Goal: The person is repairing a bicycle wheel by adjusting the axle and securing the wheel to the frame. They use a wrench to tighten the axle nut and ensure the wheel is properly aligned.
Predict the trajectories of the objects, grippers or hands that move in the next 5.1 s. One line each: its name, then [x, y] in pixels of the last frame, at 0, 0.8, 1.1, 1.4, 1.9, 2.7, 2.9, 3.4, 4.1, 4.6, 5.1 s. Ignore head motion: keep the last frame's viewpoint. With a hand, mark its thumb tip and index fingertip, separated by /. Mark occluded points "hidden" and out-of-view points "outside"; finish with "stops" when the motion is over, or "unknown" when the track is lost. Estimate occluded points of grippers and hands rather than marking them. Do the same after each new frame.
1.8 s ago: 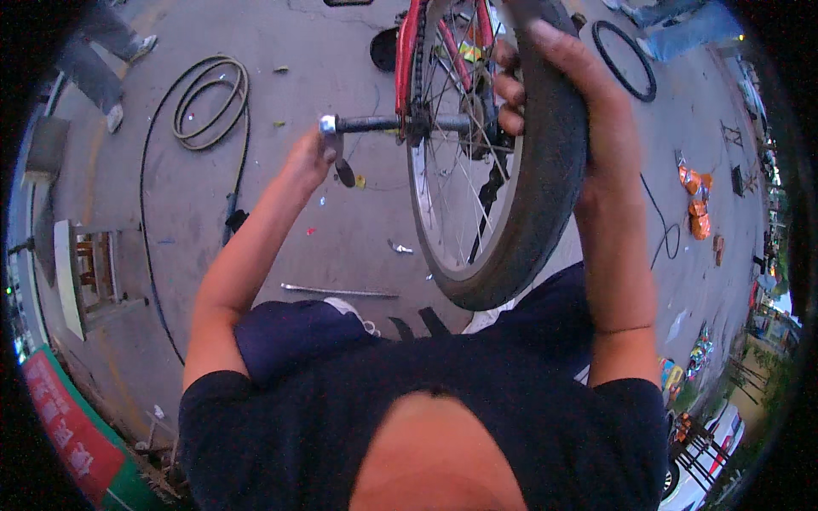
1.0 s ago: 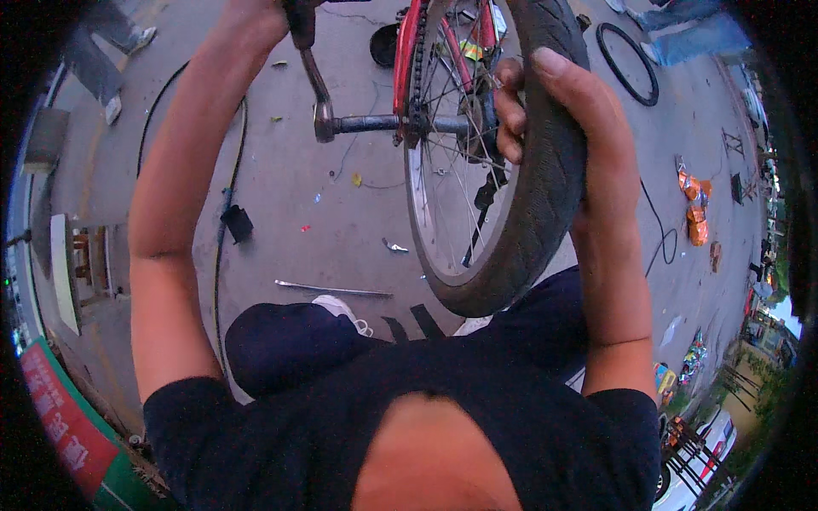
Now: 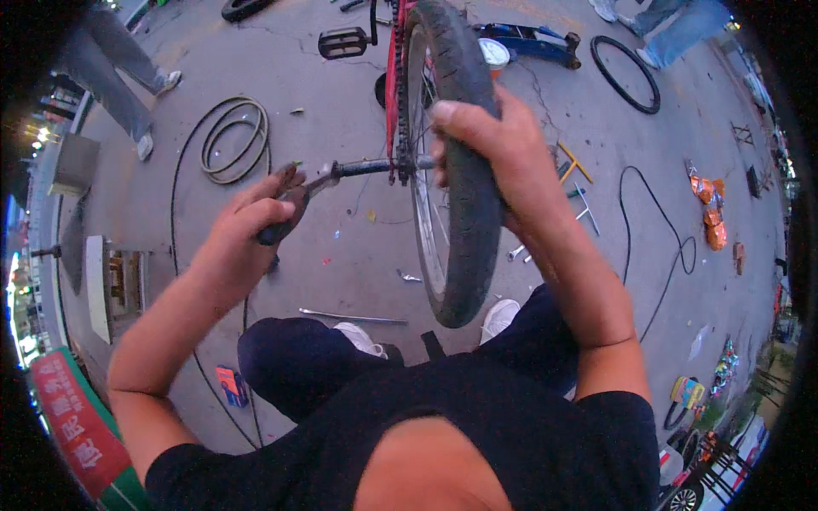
ratchet socket wrench: [302, 198] [316, 218] [317, 220] [318, 222] [324, 223] [333, 219] [338, 218] [277, 231] [463, 185] [579, 169] [507, 165]
bicycle rear wheel: [452, 164] [465, 177] [465, 188] [467, 194] [463, 186] [476, 164] [480, 162] [482, 185] [565, 234] [354, 156] hidden
left hand: [285, 202]/[302, 173] [328, 251]/[320, 251] [328, 261]/[320, 250] [332, 262]/[321, 252] [338, 261]/[325, 252] [351, 256]/[335, 247] [352, 230]/[347, 230] [287, 185]/[284, 201] [688, 75]/[729, 53] [335, 149]/[347, 148] unknown
right hand: [444, 107]/[442, 108] [439, 73]/[441, 96] [437, 72]/[444, 95] [447, 59]/[450, 86] [452, 52]/[446, 83] [448, 87]/[445, 94] [452, 80]/[446, 86] [445, 63]/[431, 87] unknown

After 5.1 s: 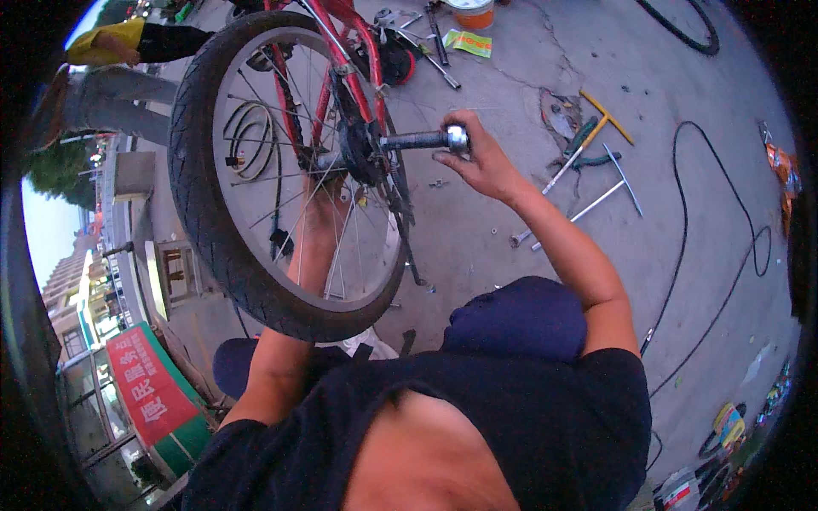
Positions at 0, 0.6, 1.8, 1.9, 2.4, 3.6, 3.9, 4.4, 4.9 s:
ratchet socket wrench: [456, 143] [466, 197] [447, 76] [440, 100] [449, 112] [507, 146] [524, 69] [526, 56] [529, 41]
bicycle rear wheel: hidden hidden [310, 161] [303, 184] [320, 161] [302, 178] [312, 175] stops
right hand: [440, 158]/[445, 123] [429, 129]/[448, 133] outside/[415, 4] [405, 37]/[415, 53] [456, 99]/[443, 79] [505, 170]/[506, 169] [526, 80]/[521, 73] [498, 76]/[492, 74] [405, 93]/[393, 101]

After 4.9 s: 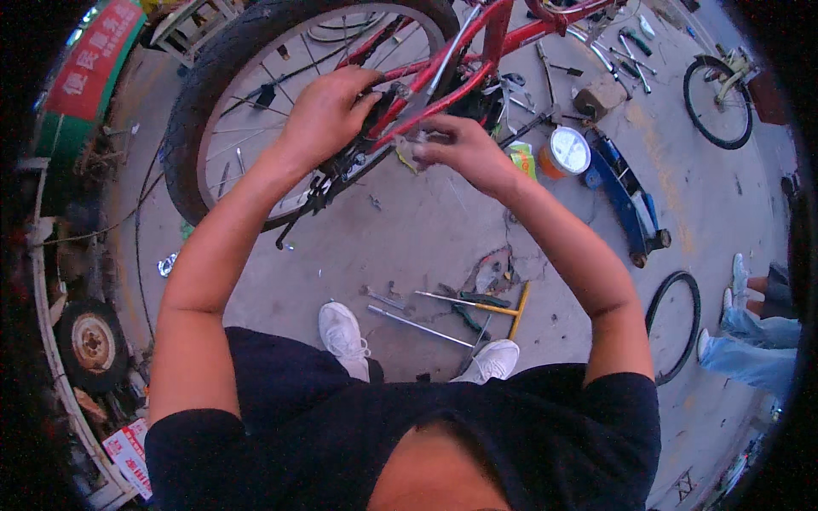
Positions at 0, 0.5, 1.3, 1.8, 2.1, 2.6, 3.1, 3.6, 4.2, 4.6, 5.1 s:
left hand: [376, 98]/[377, 75] [380, 132]/[375, 104] [374, 97]/[372, 79] [395, 87]/[390, 70] [379, 70]/[376, 55] [375, 70]/[367, 56] [382, 75]/[373, 60] [389, 75]/[378, 58] [387, 74]/[377, 50] stops
right hand: [417, 145]/[410, 136] [374, 116]/[383, 109] [417, 71]/[420, 53] [419, 67]/[418, 49] [400, 104]/[412, 85] [390, 105]/[398, 91] [403, 102]/[408, 93] [398, 104]/[410, 92] [401, 101]/[413, 92] [397, 102]/[410, 94] [392, 101]/[407, 90]

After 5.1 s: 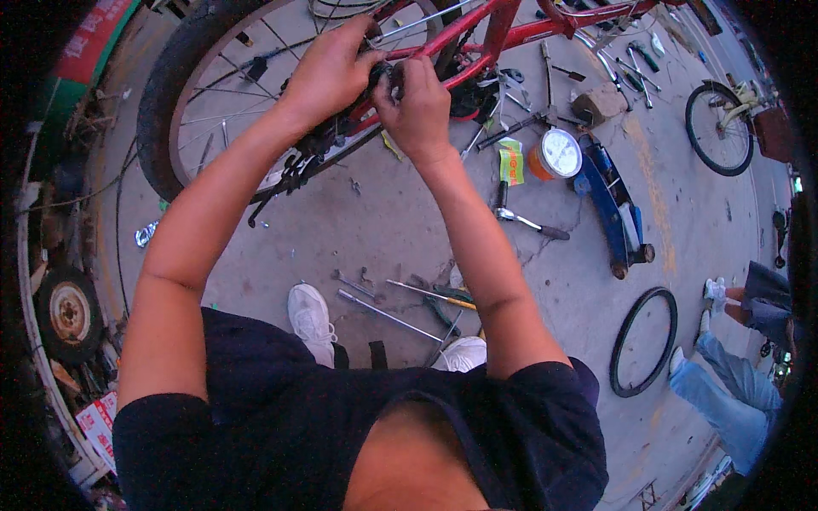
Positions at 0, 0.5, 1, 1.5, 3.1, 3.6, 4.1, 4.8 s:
left hand: [377, 52]/[374, 22] [380, 54]/[375, 26] [382, 53]/[373, 33] [384, 54]/[373, 33] [365, 30]/[366, 37] unknown
right hand: [382, 82]/[398, 72] [384, 84]/[399, 76] [385, 83]/[402, 73] [388, 84]/[401, 76] [397, 56]/[396, 45] unknown

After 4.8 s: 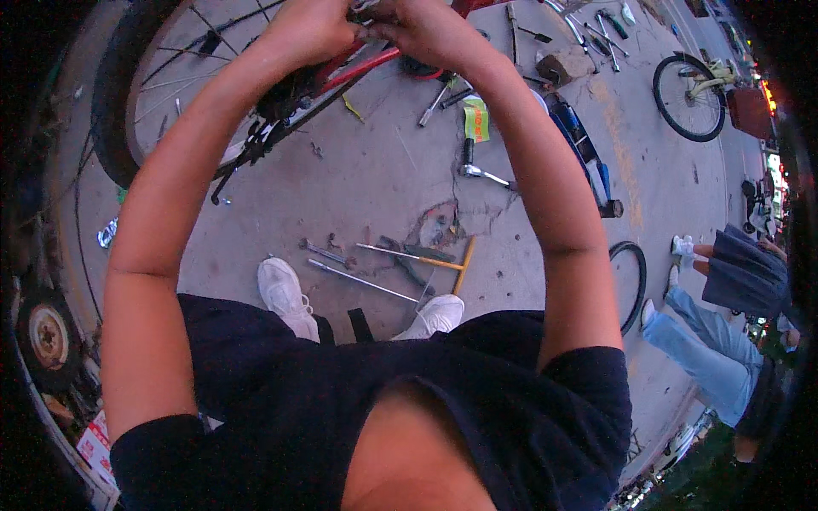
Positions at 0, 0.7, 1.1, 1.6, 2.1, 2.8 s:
yellow and black screwdriver: [152, 292] [152, 292] [152, 292] [152, 292] [152, 292] [331, 222]
left hand: [360, 16]/outside [383, 29]/[383, 15] [433, 18]/[431, 12] [207, 159]/[220, 137] [190, 305]/[187, 305] [281, 231]/[287, 237]
right hand: [374, 29]/[366, 16] [401, 21]/[402, 25] [430, 18]/[435, 29] [460, 39]/[464, 19] [455, 206]/[454, 199] [349, 245]/[330, 213]

